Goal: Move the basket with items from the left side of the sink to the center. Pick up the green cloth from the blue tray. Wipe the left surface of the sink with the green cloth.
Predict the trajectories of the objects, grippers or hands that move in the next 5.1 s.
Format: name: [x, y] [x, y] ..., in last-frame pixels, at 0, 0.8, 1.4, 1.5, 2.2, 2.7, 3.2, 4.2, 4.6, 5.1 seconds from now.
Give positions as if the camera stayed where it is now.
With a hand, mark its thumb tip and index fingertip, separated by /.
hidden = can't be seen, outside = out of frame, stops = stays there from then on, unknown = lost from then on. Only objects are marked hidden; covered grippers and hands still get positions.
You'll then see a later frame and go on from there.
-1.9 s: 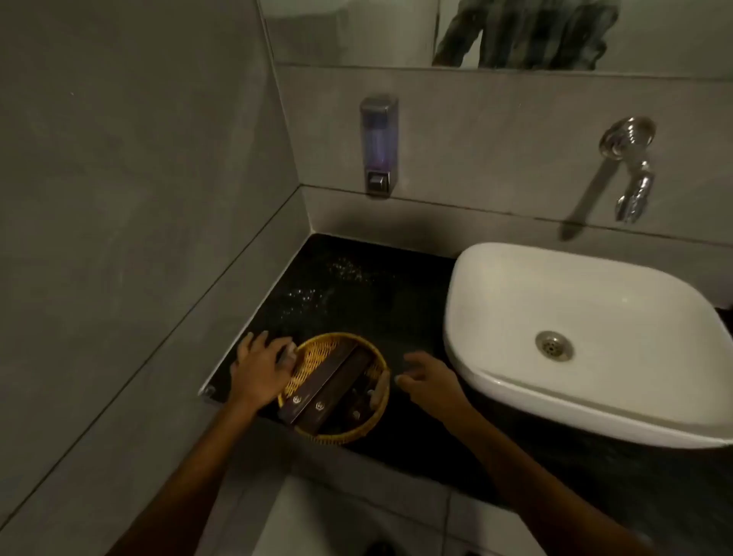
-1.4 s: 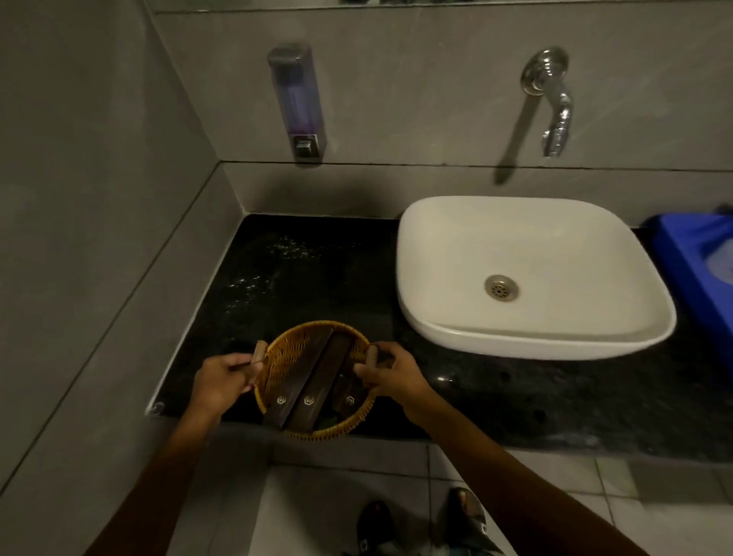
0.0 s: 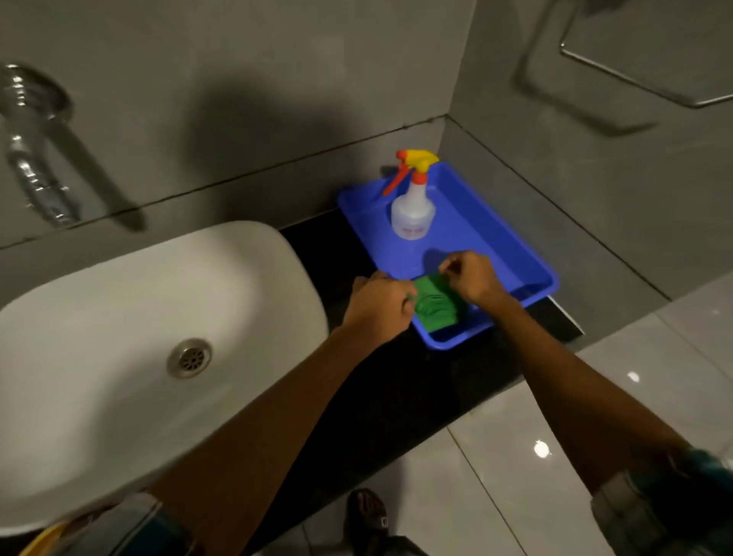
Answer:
green cloth: [436, 302] [387, 258] outside outside outside outside outside outside outside outside
left hand: [410, 303]/[411, 293] [356, 273]/[344, 262] outside outside outside outside outside outside outside outside
right hand: [447, 276]/[439, 275] [373, 242]/[372, 230] outside outside outside outside outside outside outside outside

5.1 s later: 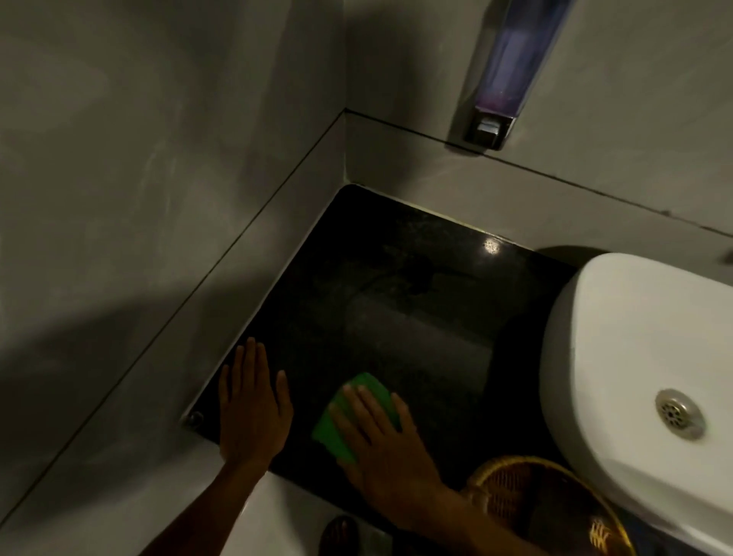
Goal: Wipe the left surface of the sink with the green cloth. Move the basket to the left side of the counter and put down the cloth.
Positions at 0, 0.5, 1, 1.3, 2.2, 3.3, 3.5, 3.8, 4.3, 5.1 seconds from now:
round wicker basket with items: [547, 522] [547, 522] [547, 522] [547, 522] [547, 522] [547, 522] [547, 522] [547, 522] [547, 522] [374, 426]
green cloth: [353, 416] [370, 394] [339, 320] [473, 259] [298, 440] [359, 475] [427, 356] [434, 311] [437, 316] [437, 316]
left hand: [280, 373]/[255, 349] [281, 375]/[256, 349] [283, 375]/[259, 350] [283, 374]/[261, 350] [255, 433]/[241, 395] [356, 439]/[350, 384] [409, 331]/[397, 304] [418, 311]/[414, 295] [492, 515]/[478, 508] [323, 397]/[315, 423]
right hand: [348, 456]/[342, 411] [365, 409]/[375, 367] [332, 349]/[327, 312] [435, 269]/[457, 245] [284, 514]/[264, 452] [372, 440]/[395, 414] [438, 327]/[471, 329] [442, 319]/[454, 310] outside [451, 479]/[455, 474]

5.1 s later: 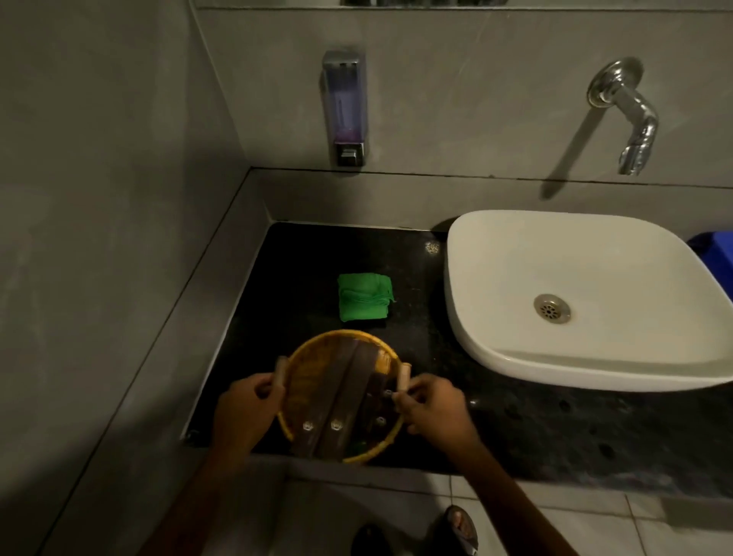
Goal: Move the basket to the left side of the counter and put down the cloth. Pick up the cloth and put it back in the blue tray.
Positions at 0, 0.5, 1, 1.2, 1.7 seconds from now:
round wicker basket with items: [341, 395] [323, 401] [323, 401] [323, 401] hidden
green cloth: [365, 296] [365, 296] [371, 270] [427, 221] outside
left hand: [283, 367]/[285, 391] [316, 288]/[308, 297] [368, 255]/[363, 256] [426, 208]/[423, 207] outside
right hand: [392, 394]/[397, 393] [397, 294]/[403, 312] [387, 259]/[393, 264] [453, 210]/[466, 219] outside

